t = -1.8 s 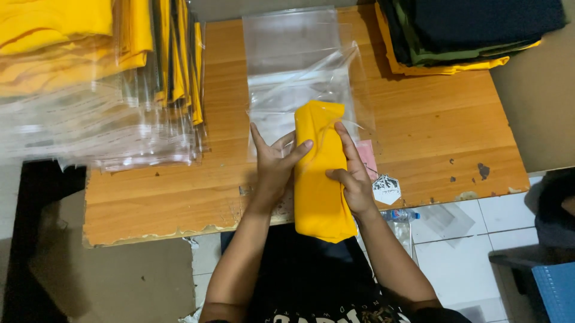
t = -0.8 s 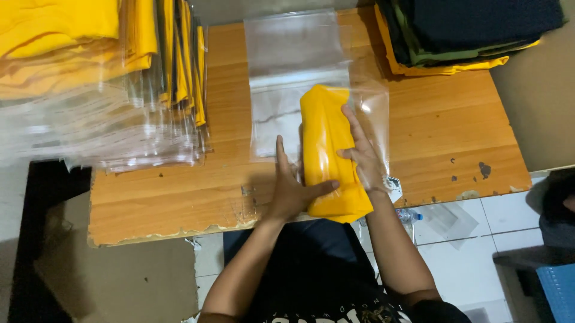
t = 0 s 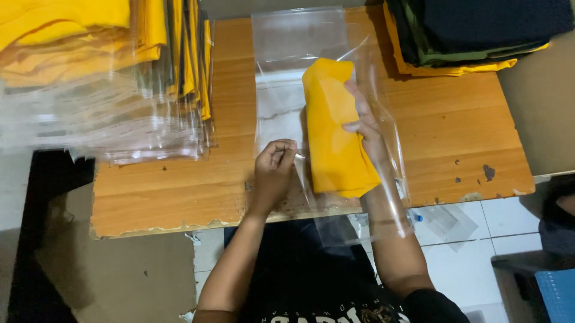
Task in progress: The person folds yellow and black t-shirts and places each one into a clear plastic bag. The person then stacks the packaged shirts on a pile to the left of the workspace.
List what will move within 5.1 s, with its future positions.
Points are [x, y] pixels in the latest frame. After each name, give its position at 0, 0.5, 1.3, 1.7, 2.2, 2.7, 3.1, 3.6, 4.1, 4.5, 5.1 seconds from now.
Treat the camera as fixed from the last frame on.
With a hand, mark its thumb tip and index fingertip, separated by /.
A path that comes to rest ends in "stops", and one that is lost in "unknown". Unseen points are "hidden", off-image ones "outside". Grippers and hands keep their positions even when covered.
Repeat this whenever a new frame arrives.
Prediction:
folded yellow t-shirt: [336, 128] [330, 142] [321, 141] [325, 138] [329, 145] [331, 146] [328, 147] [324, 151] [324, 153] [325, 149] [325, 137]
clear plastic bag: [334, 139] [332, 140] [320, 135] [318, 133] [324, 139] [322, 138] [320, 143] [316, 146] [314, 145] [315, 141] [317, 124]
left hand: [294, 146]/[294, 146] [294, 122]/[291, 130] [280, 136]/[285, 143] [280, 137]/[286, 145] [275, 139]/[280, 146] [280, 159]/[271, 170] [292, 91]/[295, 81] [293, 96]/[295, 82] [296, 97]/[294, 81] [279, 83]/[283, 65] [290, 113]/[281, 87]
right hand: [345, 132]/[350, 84] [331, 146]/[317, 109] [333, 161]/[335, 133] [310, 170]/[312, 144] [296, 159]/[307, 120] [307, 165]/[304, 118] [318, 165]/[302, 133] [296, 180]/[304, 124] [318, 175]/[346, 128] [324, 202]/[334, 136] [308, 210]/[331, 153]

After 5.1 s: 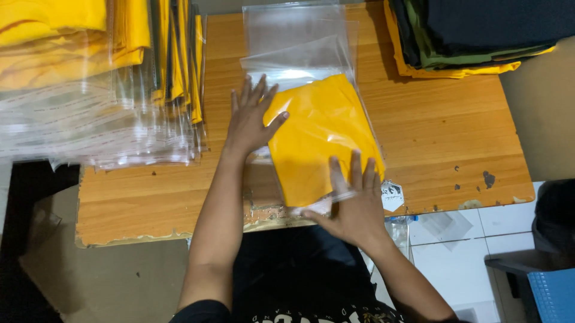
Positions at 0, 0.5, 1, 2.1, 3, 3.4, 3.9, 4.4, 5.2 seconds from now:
folded yellow t-shirt: [324, 140] [310, 139] [310, 139] [334, 124] [322, 142] [318, 145] [321, 148] outside outside
clear plastic bag: [316, 126] [307, 124] [308, 127] [337, 96] [322, 166] [322, 174] [326, 181] [85, 70] outside
left hand: [288, 113]/[279, 85] [260, 130]/[262, 114] [261, 188]/[264, 188] [214, 33]/[206, 23] [263, 216]/[265, 221] [266, 198]/[253, 173] [278, 167]/[274, 145] outside outside
right hand: [306, 216]/[331, 157] [375, 188]/[371, 182] [371, 172]/[370, 175] [495, 26]/[513, 27] [403, 205]/[402, 202] [391, 185]/[392, 167] [371, 163]/[368, 151] outside outside

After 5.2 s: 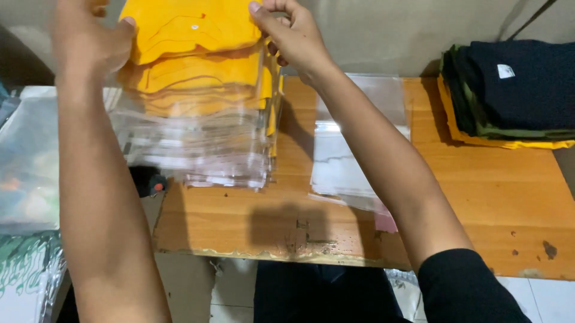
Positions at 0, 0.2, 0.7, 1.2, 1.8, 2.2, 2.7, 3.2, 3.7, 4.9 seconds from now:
folded yellow t-shirt: [193, 13] [209, 27] stops
clear plastic bag: [190, 45] [219, 62] stops
folded black t-shirt: [535, 83] [535, 83] [535, 83] [535, 83] [553, 87] [551, 86] [476, 144] [367, 184] [362, 191] [377, 189]
left hand: [128, 20]/[113, 4] [145, 12]/[111, 0] [406, 190]/[407, 180] [430, 208]/[431, 200] [430, 208]/[429, 201] [433, 209]/[434, 202] [415, 165]/[465, 178] [324, 129]/[331, 124] [336, 199]/[316, 183] [390, 213]/[378, 168]
right hand: [256, 10]/[264, 16] [313, 58]/[315, 51] [506, 123]/[523, 114] [502, 121]/[517, 106] [535, 100]/[548, 115] [558, 93]/[548, 98] [552, 174]/[539, 169] [437, 235]/[424, 234] [398, 200]/[411, 192] [382, 188]/[384, 161]

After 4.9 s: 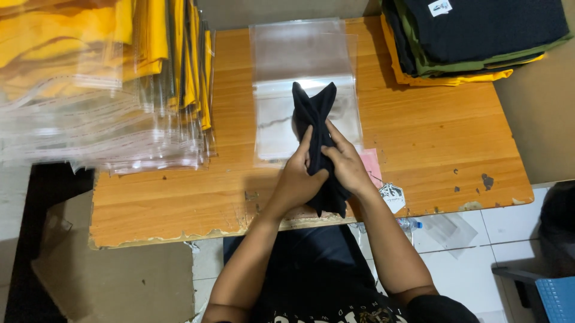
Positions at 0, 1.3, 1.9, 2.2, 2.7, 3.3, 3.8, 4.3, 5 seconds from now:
folded black t-shirt: [319, 148] [321, 160] [379, 152] [384, 150] [390, 156] [385, 191] [354, 180] [352, 181] [333, 174]
clear plastic bag: [304, 92] [304, 92] [304, 92] [301, 96] [302, 97] [303, 99] [290, 93] [290, 92] [291, 98]
left hand: [328, 172]/[315, 126] [310, 107]/[293, 95] [296, 159]/[296, 156] [290, 145]/[292, 147] [282, 132]/[288, 113] [291, 138]/[284, 97] [313, 142]/[311, 109] [308, 145]/[308, 109] [322, 145]/[325, 139]
right hand: [323, 147]/[324, 117] [336, 163]/[337, 125] [388, 149]/[392, 115] [394, 148]/[398, 115] [402, 159]/[406, 122] [405, 201]/[408, 157] [369, 182]/[376, 144] [362, 184]/[364, 147] [339, 173]/[333, 137]

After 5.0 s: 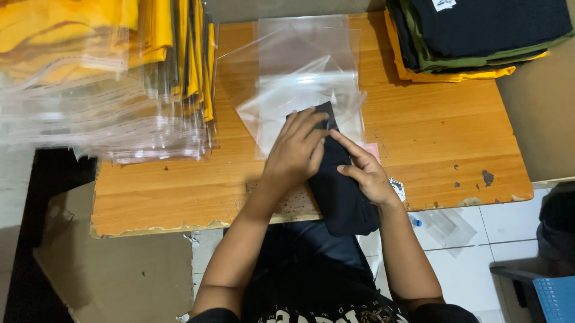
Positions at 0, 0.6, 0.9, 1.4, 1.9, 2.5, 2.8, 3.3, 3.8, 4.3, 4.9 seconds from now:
folded black t-shirt: [334, 169] [326, 159] [318, 158] [323, 143] [323, 120] [324, 140] [327, 139] [327, 142] [332, 148] [334, 145] [327, 143]
clear plastic bag: [295, 90] [311, 104] [310, 106] [330, 132] [323, 134] [324, 140] [326, 137] [324, 137] stops
left hand: [323, 140]/[327, 134] [300, 120]/[276, 109] [295, 118]/[261, 114] [324, 178]/[287, 140] [317, 195]/[295, 150] [290, 115]/[291, 117] [296, 107]/[297, 110] [275, 114]/[278, 125] [275, 127]/[276, 136] [275, 131]/[275, 137] [268, 124]/[261, 125]
right hand: [340, 168]/[334, 132] [347, 154]/[349, 120] [337, 153]/[339, 118] [342, 132]/[343, 100] [332, 113]/[337, 78] [336, 145]/[316, 106] [331, 143]/[312, 108] [313, 162]/[324, 130] [303, 141]/[302, 123] [295, 139]/[303, 114] [280, 133]/[275, 105]

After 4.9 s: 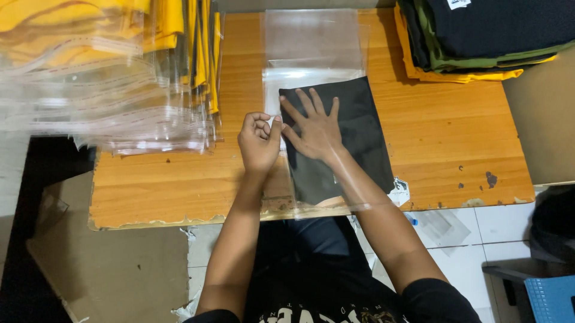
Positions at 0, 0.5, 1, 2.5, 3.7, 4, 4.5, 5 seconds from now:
folded black t-shirt: [335, 140] [335, 140] [332, 134] [325, 135] [321, 132] [321, 132] [318, 128] [355, 78]
clear plastic bag: [331, 136] [330, 135] [321, 127] [320, 129] [317, 127] [319, 125] [318, 123] [359, 74]
left hand: [276, 118]/[269, 119] [283, 121]/[277, 116] [288, 86]/[284, 65] [297, 101]/[289, 77] [276, 185]/[278, 186] [278, 178]/[280, 178] [285, 163]/[285, 161] [265, 59]/[260, 54]
right hand: [288, 128]/[283, 99] [303, 154]/[330, 120] [310, 168]/[309, 121] [335, 231]/[332, 188] [384, 171]/[377, 170] [380, 169]/[375, 168] [376, 168]/[373, 167] [468, 67]/[465, 70]

